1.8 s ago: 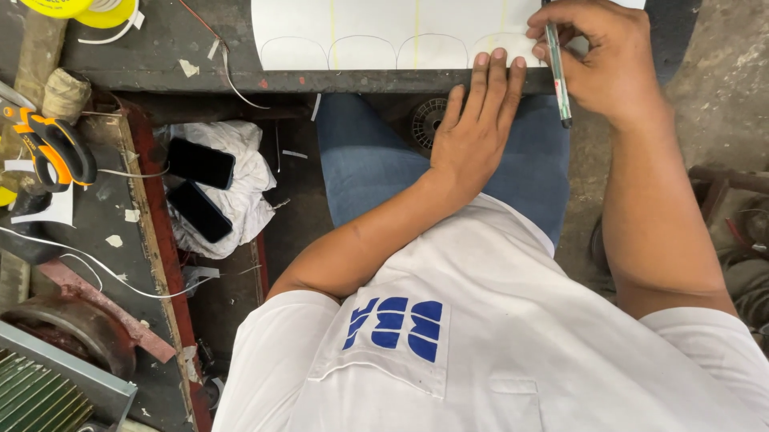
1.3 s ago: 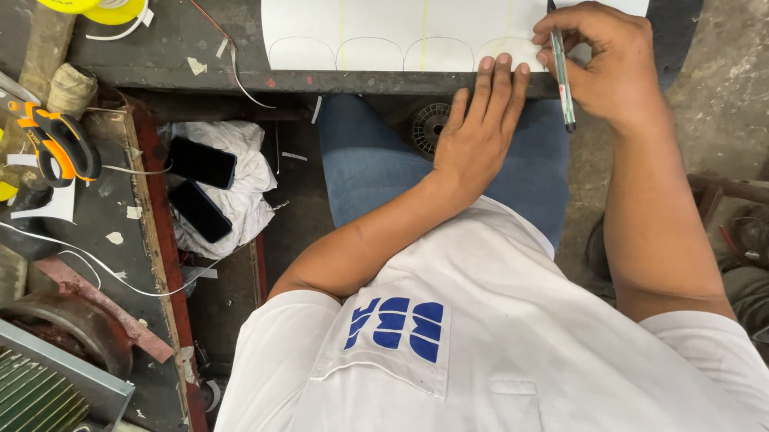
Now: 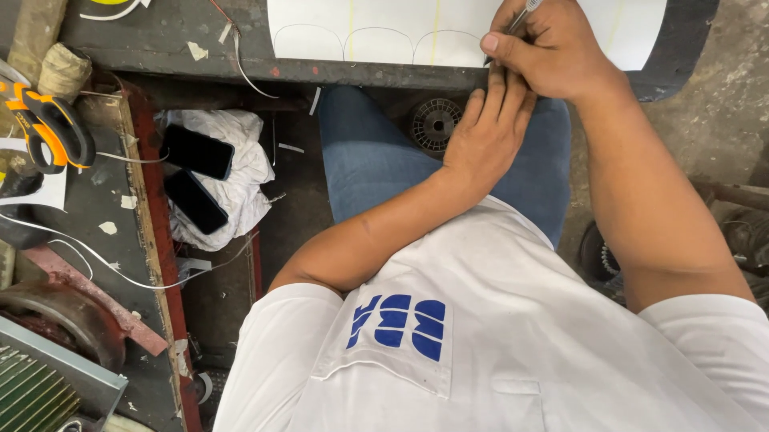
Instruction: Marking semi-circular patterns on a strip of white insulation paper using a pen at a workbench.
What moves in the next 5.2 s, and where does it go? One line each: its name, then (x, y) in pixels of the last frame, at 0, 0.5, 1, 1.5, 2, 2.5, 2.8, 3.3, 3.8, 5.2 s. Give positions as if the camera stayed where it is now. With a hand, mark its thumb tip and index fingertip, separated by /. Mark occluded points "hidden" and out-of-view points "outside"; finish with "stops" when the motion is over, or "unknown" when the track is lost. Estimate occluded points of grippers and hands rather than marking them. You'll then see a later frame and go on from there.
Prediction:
pen with green end: (514, 24) (527, 15) (581, 13) (611, 32) (682, 67) (678, 63) (682, 64) (681, 59) (688, 53) (606, 30)
small white semicircular template: hidden (517, 50) (517, 50) (517, 50) (538, 51) (608, 45) (607, 49) (605, 48) (603, 48) hidden
left hand: (520, 111)/(532, 77) (523, 104)/(533, 69) (520, 97)/(538, 59) (526, 95)/(551, 59) (517, 108)/(562, 67) (588, 100)/(616, 58) (585, 106)/(611, 65) (584, 107)/(615, 64) (578, 108)/(613, 66) (574, 119)/(597, 84)
right hand: (483, 36)/(493, 55) (505, 15)/(511, 24) (559, 10)/(571, 26) (570, 30)/(578, 49) (647, 35)/(632, 22) (632, 39)/(636, 23) (627, 45)/(633, 29) (626, 46)/(635, 24) (627, 50)/(636, 22) (562, 26)/(577, 54)

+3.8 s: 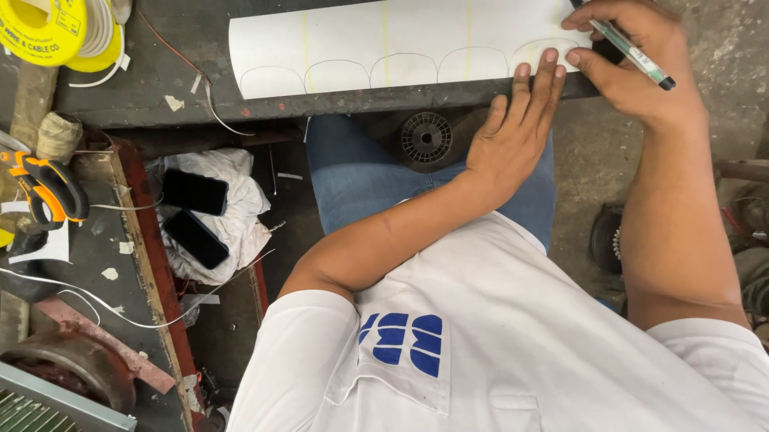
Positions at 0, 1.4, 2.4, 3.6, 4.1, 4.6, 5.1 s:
pen with green end: (627, 47) (546, 35) (546, 36) hidden hidden (647, 46) (648, 71)
small white semicircular template: (542, 53) hidden hidden (540, 54) (540, 54) (540, 54) (418, 70)
left hand: (538, 109)/(560, 67) (536, 120)/(552, 85) (538, 120)/(554, 84) (540, 103)/(558, 65) (540, 99)/(561, 65) (539, 98)/(561, 64) (444, 119)/(453, 75)
right hand: (570, 50)/(573, 24) (505, 36)/(524, 60) (501, 37)/(522, 65) unknown

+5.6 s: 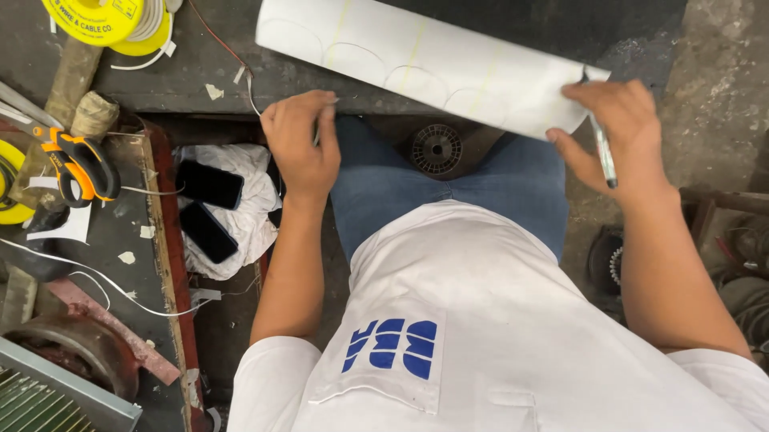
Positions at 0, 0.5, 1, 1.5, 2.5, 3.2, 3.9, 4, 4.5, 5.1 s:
white insulation paper strip: (433, 62) (350, 67) (389, 113) (458, 69) (555, 59) (541, 57) stops
pen with green end: (600, 134) (507, 169) (576, 149) (597, 96) (443, 70) (438, 63) stops
small white semicircular template: (320, 125) (363, 139) (310, 189) (333, 134) (371, 40) (380, 52) stops
left hand: (323, 106)/(329, 101) (375, 126)/(366, 124) (340, 193)/(356, 180) unknown
right hand: (552, 128)/(566, 93) (466, 162)/(461, 137) (510, 158)/(510, 118) (558, 88)/(562, 73) (419, 72)/(411, 50) (406, 62)/(395, 49) stops

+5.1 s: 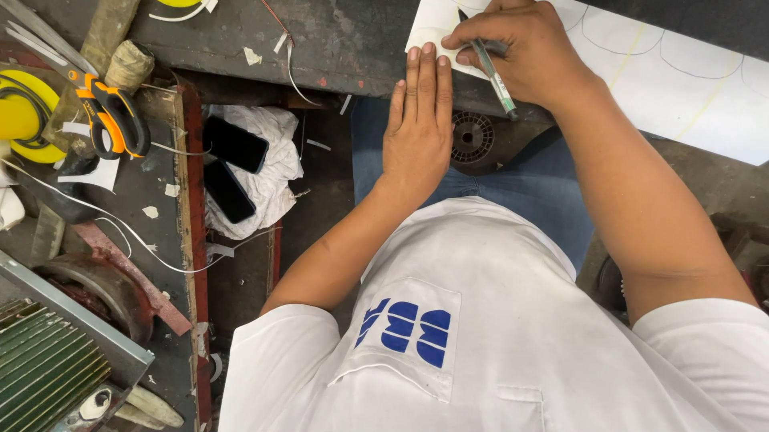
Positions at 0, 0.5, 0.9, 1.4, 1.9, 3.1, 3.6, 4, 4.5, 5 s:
pen with green end: (488, 65) (488, 64) (490, 62) (490, 64) hidden hidden hidden hidden (515, 27) (591, 47)
small white semicircular template: (435, 43) (435, 43) (436, 42) (436, 42) (441, 40) (441, 40) (441, 40) (441, 40) (441, 40) (506, 68)
left hand: (433, 104)/(443, 58) (436, 101)/(443, 57) (435, 105)/(442, 58) (443, 97)/(445, 54) (441, 90)/(444, 50) (441, 89)/(444, 50) (435, 90)/(449, 49) (430, 102)/(461, 49) (428, 94)/(460, 49) (505, 112)/(524, 76)
right hand: (451, 53)/(449, 41) (448, 58)/(449, 41) (447, 58)/(449, 42) (445, 58)/(446, 43) (459, 23)/(467, 33) unknown

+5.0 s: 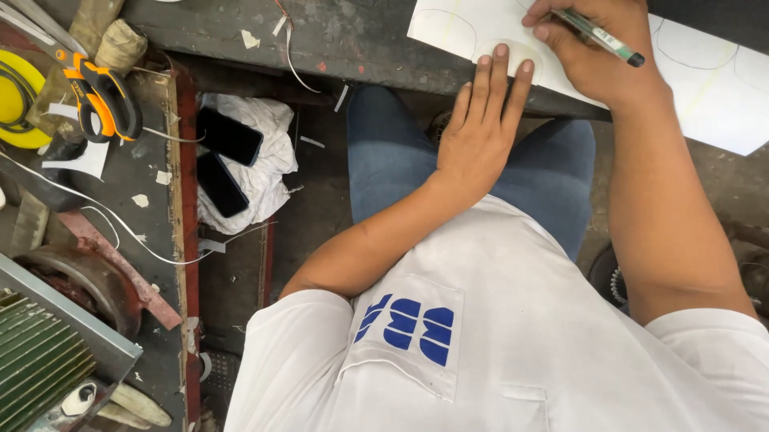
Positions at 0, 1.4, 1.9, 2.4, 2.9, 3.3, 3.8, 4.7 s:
pen with green end: (595, 34) (586, 39) (589, 36) (490, 34) (500, 26) (508, 27) (556, 31) (600, 47)
right hand: (535, 20)/(532, 20) (531, 39)/(530, 31) (531, 36)/(528, 31) (479, 7)/(498, 40) (468, 20)/(480, 40) (497, 4)/(523, 31) (545, 5)/(572, 35) (572, 25)/(588, 55)

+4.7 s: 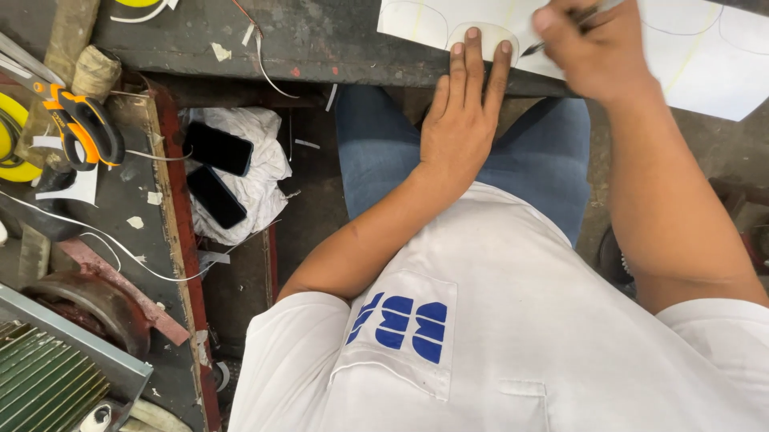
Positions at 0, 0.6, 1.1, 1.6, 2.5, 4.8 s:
pen with green end: (574, 23) (626, 45) (624, 44) (623, 43) (563, 26) (636, 56)
small white semicircular template: (483, 38) (548, 56) stops
left hand: (487, 84)/(503, 44) (551, 109)/(570, 66) (555, 108)/(574, 66) (551, 106)/(576, 66) (551, 106)/(578, 67) (555, 101)/(580, 65)
right hand: (543, 3)/(563, 33) (570, 21)/(564, 14) unknown

